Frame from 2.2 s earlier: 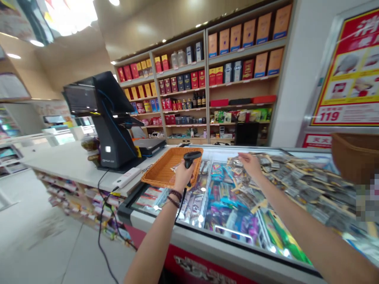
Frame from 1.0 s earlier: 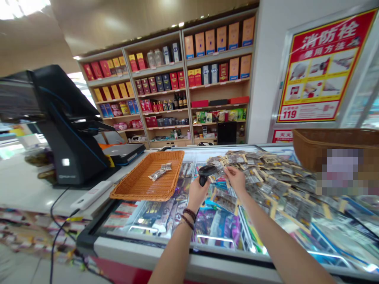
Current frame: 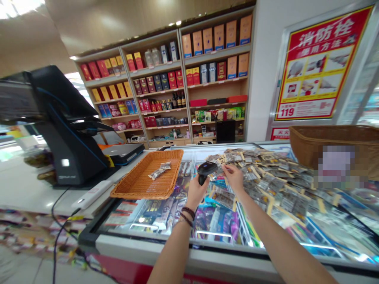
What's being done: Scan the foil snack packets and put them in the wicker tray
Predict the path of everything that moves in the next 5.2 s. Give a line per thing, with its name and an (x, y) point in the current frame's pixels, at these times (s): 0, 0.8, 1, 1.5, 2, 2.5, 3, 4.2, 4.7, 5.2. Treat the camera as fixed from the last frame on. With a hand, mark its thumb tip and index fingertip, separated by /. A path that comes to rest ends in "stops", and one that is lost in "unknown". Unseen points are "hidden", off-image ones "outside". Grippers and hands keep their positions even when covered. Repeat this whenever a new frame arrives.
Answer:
black handheld barcode scanner: (205, 170) (149, 156) (136, 162) (143, 165) (190, 158) (201, 166) (205, 167) (177, 156) (128, 166) (139, 167)
foil snack packet: (219, 166) (186, 155) (171, 157) (163, 162) (163, 162) (163, 162) (163, 162) (163, 162) hidden hidden
foil snack packet: hidden hidden hidden hidden (248, 159) (227, 163) (217, 164) (209, 156) (157, 157) (153, 166)
left hand: (210, 177)/(205, 182) (154, 161)/(151, 168) (142, 167)/(139, 173) (148, 169)/(145, 175) (195, 164)/(192, 170) (204, 172)/(203, 178) (207, 173)/(205, 179) (182, 160)/(179, 167) (134, 171)/(131, 175) (145, 170)/(141, 178)
right hand: (222, 165)/(221, 168) (187, 152)/(190, 154) (174, 156)/(177, 155) (187, 158)/(187, 156) (243, 160)/(247, 157) (227, 166)/(229, 163) (221, 163)/(225, 165) (216, 156)/(221, 158) (165, 160)/(168, 156) (192, 158)/(189, 154)

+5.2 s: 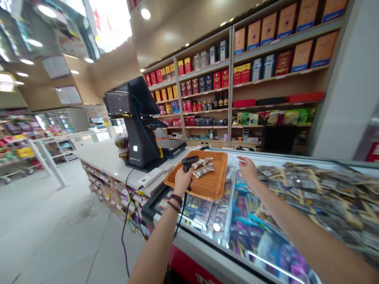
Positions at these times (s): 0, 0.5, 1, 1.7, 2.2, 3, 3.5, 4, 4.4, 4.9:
black handheld barcode scanner: (189, 163) (243, 168) (250, 177) (268, 185) (268, 185) (268, 185) (198, 156) (175, 164) (205, 160) (257, 176)
foil snack packet: hidden hidden (281, 189) (297, 181) (289, 183) (291, 179) (234, 160) (199, 164) stops
left hand: (194, 166)/(190, 172) (252, 175)/(245, 181) (259, 184)/(251, 192) (276, 195)/(265, 198) (276, 196)/(267, 199) (273, 197)/(266, 200) (202, 162)/(199, 166) (178, 170)/(176, 173) (210, 165)/(207, 171) (262, 185)/(257, 190)
right hand: (239, 163)/(236, 158) (281, 214)/(277, 201) (277, 188)/(278, 186) (285, 179)/(295, 184) (284, 178)/(294, 182) (285, 179)/(294, 183) (234, 160)/(240, 161) (206, 166)/(205, 161) (258, 165)/(255, 161) (280, 213)/(275, 201)

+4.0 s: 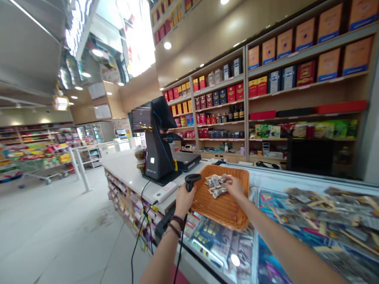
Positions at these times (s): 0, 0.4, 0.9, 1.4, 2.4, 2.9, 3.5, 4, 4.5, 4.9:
black handheld barcode scanner: (191, 180) (225, 178) (292, 204) (307, 214) (311, 216) (307, 213) (203, 172) (192, 180) (256, 180) (291, 201)
foil snack packet: hidden hidden (340, 247) (363, 231) (362, 231) (363, 225) (244, 179) (212, 182) (203, 182) (203, 182)
left hand: (194, 186)/(193, 190) (231, 185)/(228, 192) (301, 217)/(295, 224) (316, 229)/(307, 234) (320, 234)/(310, 239) (315, 229)/(307, 234) (208, 179)/(205, 184) (197, 185)/(194, 190) (264, 188)/(257, 196) (301, 211)/(293, 219)
right hand: (225, 184)/(223, 179) (291, 188)/(286, 184) (333, 262)/(323, 242) (356, 223)/(363, 220) (355, 227)/(349, 216) (358, 224)/(354, 216) (249, 173)/(252, 176) (231, 181)/(229, 174) outside outside

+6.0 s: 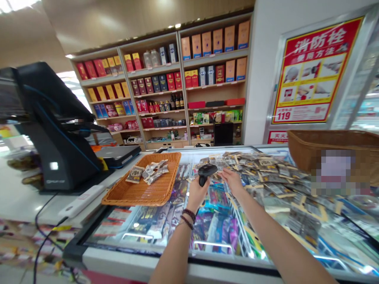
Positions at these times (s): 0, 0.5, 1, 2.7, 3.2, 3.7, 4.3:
black handheld barcode scanner: (205, 172) (205, 173) (205, 175) (140, 162) (122, 173) (175, 163) (200, 174)
foil snack packet: hidden hidden hidden (173, 156) (161, 166) hidden hidden

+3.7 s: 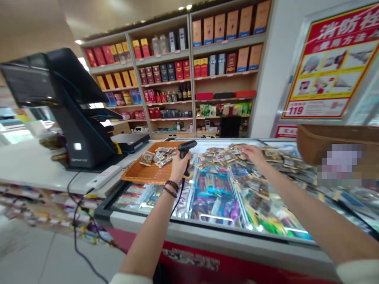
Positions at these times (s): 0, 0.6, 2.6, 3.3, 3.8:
black handheld barcode scanner: (186, 148) (207, 159) (167, 142) (136, 156) (176, 150)
foil snack packet: hidden (233, 170) (207, 146) (170, 152) hidden
left hand: (192, 151)/(187, 159) (213, 164)/(208, 170) (174, 144)/(171, 155) (144, 158)/(140, 167) (183, 152)/(178, 160)
right hand: (237, 149)/(238, 148) (233, 177)/(234, 170) (205, 149)/(207, 147) (178, 152)/(176, 147) (220, 149)/(219, 147)

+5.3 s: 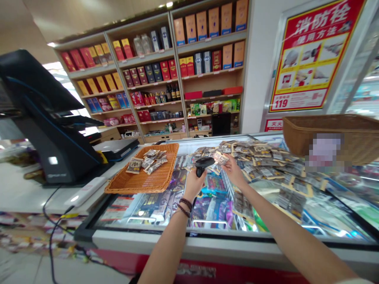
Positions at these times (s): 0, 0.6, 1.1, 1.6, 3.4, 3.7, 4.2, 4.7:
black handheld barcode scanner: (203, 164) (204, 164) (184, 156) (136, 157) (199, 161) (198, 162) (200, 162) (201, 163)
foil snack packet: (220, 158) (219, 159) (220, 154) (174, 146) hidden hidden hidden hidden
left hand: (208, 170)/(203, 177) (208, 171)/(203, 176) (189, 162)/(185, 169) (142, 161)/(139, 168) (204, 166)/(199, 173) (203, 167)/(199, 174) (205, 167)/(200, 174) (206, 168)/(200, 174)
right hand: (221, 166)/(221, 155) (222, 166)/(222, 155) (215, 158)/(220, 150) (175, 148)/(177, 139) unknown

